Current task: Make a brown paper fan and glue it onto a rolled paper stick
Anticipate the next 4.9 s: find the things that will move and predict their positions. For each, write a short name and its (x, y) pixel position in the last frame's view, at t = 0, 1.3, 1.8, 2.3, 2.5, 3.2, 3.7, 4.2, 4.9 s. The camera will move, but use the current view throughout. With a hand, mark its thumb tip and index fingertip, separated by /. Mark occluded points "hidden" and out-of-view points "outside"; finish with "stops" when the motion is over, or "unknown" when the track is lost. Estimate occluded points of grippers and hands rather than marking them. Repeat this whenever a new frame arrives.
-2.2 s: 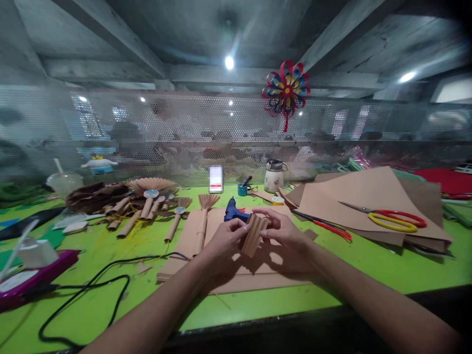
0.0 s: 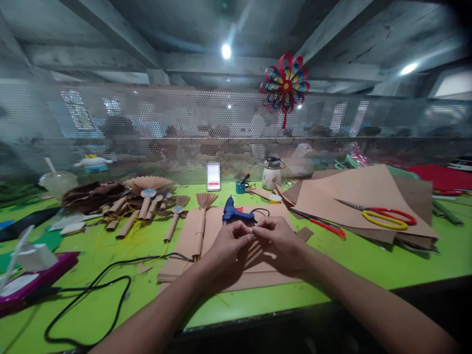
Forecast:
pleated brown paper: (252, 248) (256, 249) (259, 237) (258, 237) (258, 237) (239, 214) (217, 201) (222, 204) (239, 214)
left hand: (257, 235)/(249, 238) (262, 233)/(271, 244) (267, 224)/(264, 236) (262, 224)/(261, 237) (260, 224)/(260, 236) (237, 206)/(237, 216) (213, 193)/(217, 199) (217, 195)/(221, 205) (236, 206)/(236, 213)
right hand: (254, 229)/(258, 233) (255, 225)/(256, 232) (262, 217)/(259, 223) (260, 217)/(258, 223) (261, 216)/(258, 222) (281, 198)/(277, 206) (291, 178)/(288, 187) (320, 181)/(317, 188) (314, 184)/(314, 191)

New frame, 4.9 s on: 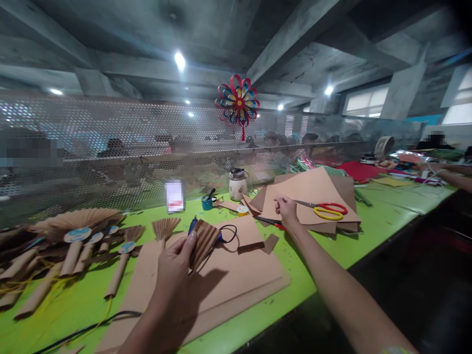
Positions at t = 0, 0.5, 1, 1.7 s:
pleated brown paper: (204, 243) (175, 234) (171, 233) (182, 236)
left hand: (199, 236)/(200, 242) (169, 227)/(173, 233) (162, 225)/(168, 231) (176, 229)/(183, 233)
right hand: (275, 194)/(276, 200) (272, 198)/(272, 203) (267, 202)/(267, 207) (250, 203)/(250, 205)

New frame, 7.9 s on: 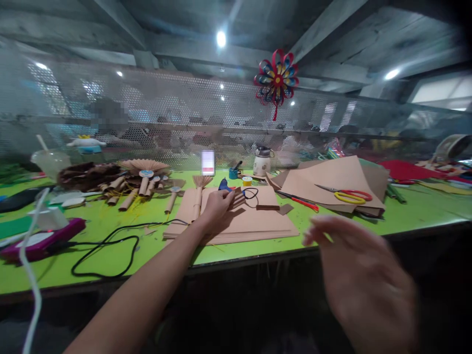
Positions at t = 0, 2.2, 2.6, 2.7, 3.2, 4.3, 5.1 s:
pleated brown paper: (236, 199) (222, 184) (224, 185) (222, 185) (233, 187) (220, 177) (221, 176)
scissors with red and yellow handles: (347, 195) (352, 191) (338, 194) (334, 193) (294, 195) (245, 213) (245, 215)
left hand: (237, 193)/(232, 203) (217, 179)/(217, 186) (220, 180)/(220, 188) (220, 180)/(221, 188) (231, 179)/(231, 189) (216, 170)/(220, 178) (216, 170)/(220, 177)

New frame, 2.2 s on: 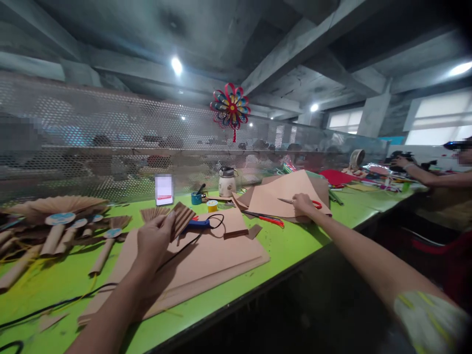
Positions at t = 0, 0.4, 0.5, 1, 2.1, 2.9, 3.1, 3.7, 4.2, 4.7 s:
pleated brown paper: (181, 219) (184, 220) (182, 221) (195, 223) (175, 215) (178, 213) (178, 214) (179, 215) (180, 216) (182, 219)
scissors with red and yellow handles: (309, 204) (299, 207) (296, 206) (261, 221) (208, 258) (209, 260) stops
left hand: (175, 215)/(176, 222) (178, 215)/(180, 224) (178, 215)/(180, 224) (191, 215)/(193, 225) (170, 208)/(176, 216) (170, 207)/(176, 214) (170, 208)/(176, 214) (171, 208)/(177, 214) (174, 209)/(179, 218) (177, 210)/(181, 219)
right hand: (287, 201)/(289, 201) (294, 206)/(297, 203) (295, 205)/(297, 202) (253, 224)/(248, 208) (186, 255)/(196, 255) (184, 257)/(193, 253) (183, 257)/(192, 254) (187, 256)/(197, 262) (190, 254)/(199, 264) (189, 251)/(199, 264)

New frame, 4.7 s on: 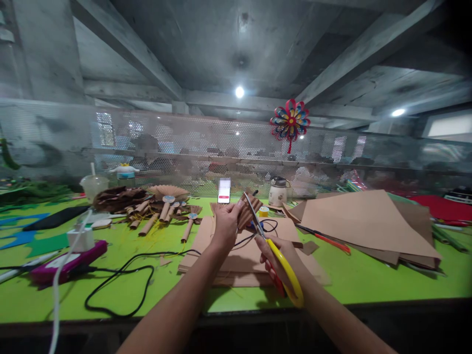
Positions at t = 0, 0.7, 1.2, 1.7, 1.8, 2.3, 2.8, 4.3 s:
pleated brown paper: (249, 210) (252, 215) (252, 215) (253, 215) (253, 215) (253, 216) (254, 215) (256, 227)
scissors with red and yellow handles: (274, 252) (274, 250) (274, 251) (270, 248) (270, 248) (266, 249) (264, 250) (319, 237)
left hand: (246, 202)/(247, 211) (250, 205)/(249, 215) (250, 205)/(248, 216) (251, 205)/(249, 217) (251, 206)/(250, 217) (250, 205)/(249, 216) (250, 206)/(250, 216) (260, 221)/(256, 226)
right hand: (256, 237)/(260, 253) (259, 234)/(259, 248) (260, 236)/(260, 252) (257, 234)/(257, 247) (257, 234)/(257, 248) (255, 235)/(257, 253) (255, 236)/(258, 253) (319, 238)/(317, 231)

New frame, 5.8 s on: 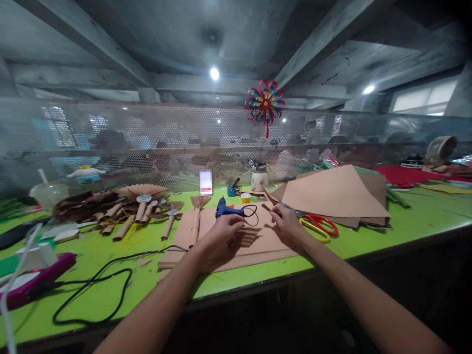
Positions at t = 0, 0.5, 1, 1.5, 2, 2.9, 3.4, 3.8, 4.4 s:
pleated brown paper: (246, 235) (240, 219) (240, 216) (249, 222) (242, 216) (236, 214) (238, 216) (245, 217) (246, 213)
left hand: (248, 222)/(248, 223) (242, 212)/(244, 217) (242, 215)/(240, 215) (247, 227)/(243, 227) (244, 219)/(246, 216) (241, 220)/(241, 219) (242, 222)/(243, 220) (247, 227)/(245, 221) (248, 220)/(249, 215)
right hand: (272, 213)/(272, 216) (246, 219)/(245, 222) (245, 213)/(248, 222) (252, 206)/(254, 214) (246, 215)/(247, 220) (243, 220)/(243, 220) (245, 217)/(246, 219) (251, 210)/(255, 215) (253, 206)/(257, 210)

